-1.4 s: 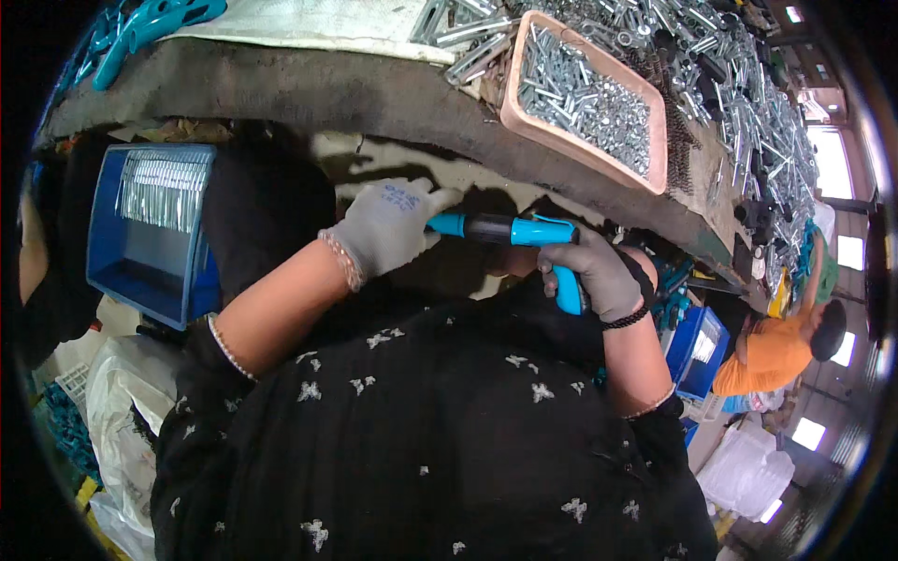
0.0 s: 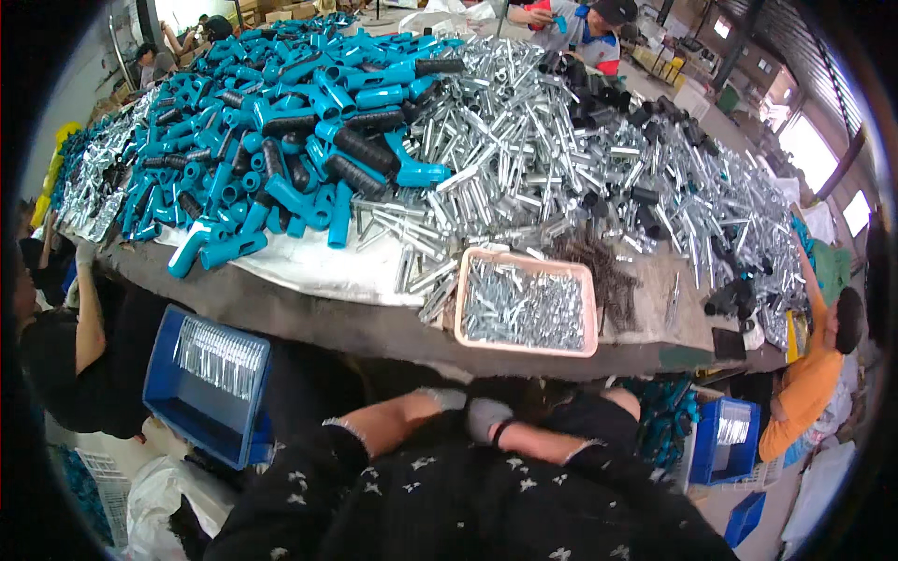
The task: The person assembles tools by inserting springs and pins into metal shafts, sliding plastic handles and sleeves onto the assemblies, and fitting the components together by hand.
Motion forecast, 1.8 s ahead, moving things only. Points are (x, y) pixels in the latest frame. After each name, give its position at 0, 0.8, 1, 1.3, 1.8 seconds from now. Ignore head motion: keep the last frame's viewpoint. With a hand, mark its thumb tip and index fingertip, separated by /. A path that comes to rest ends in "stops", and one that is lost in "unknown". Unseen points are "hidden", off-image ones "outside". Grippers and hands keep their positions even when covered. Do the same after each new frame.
teal and black handled tool with metal shaft: hidden (498, 434) (550, 477) (724, 545) hidden
left hand: (464, 390)/(462, 389) (447, 439)/(467, 416) (472, 441)/(490, 428) (536, 430)/(561, 395) (422, 425)/(433, 396)
right hand: (471, 415)/(476, 410) (516, 456)/(518, 445) (588, 530)/(601, 506) outside/(765, 554) (635, 514)/(639, 518)

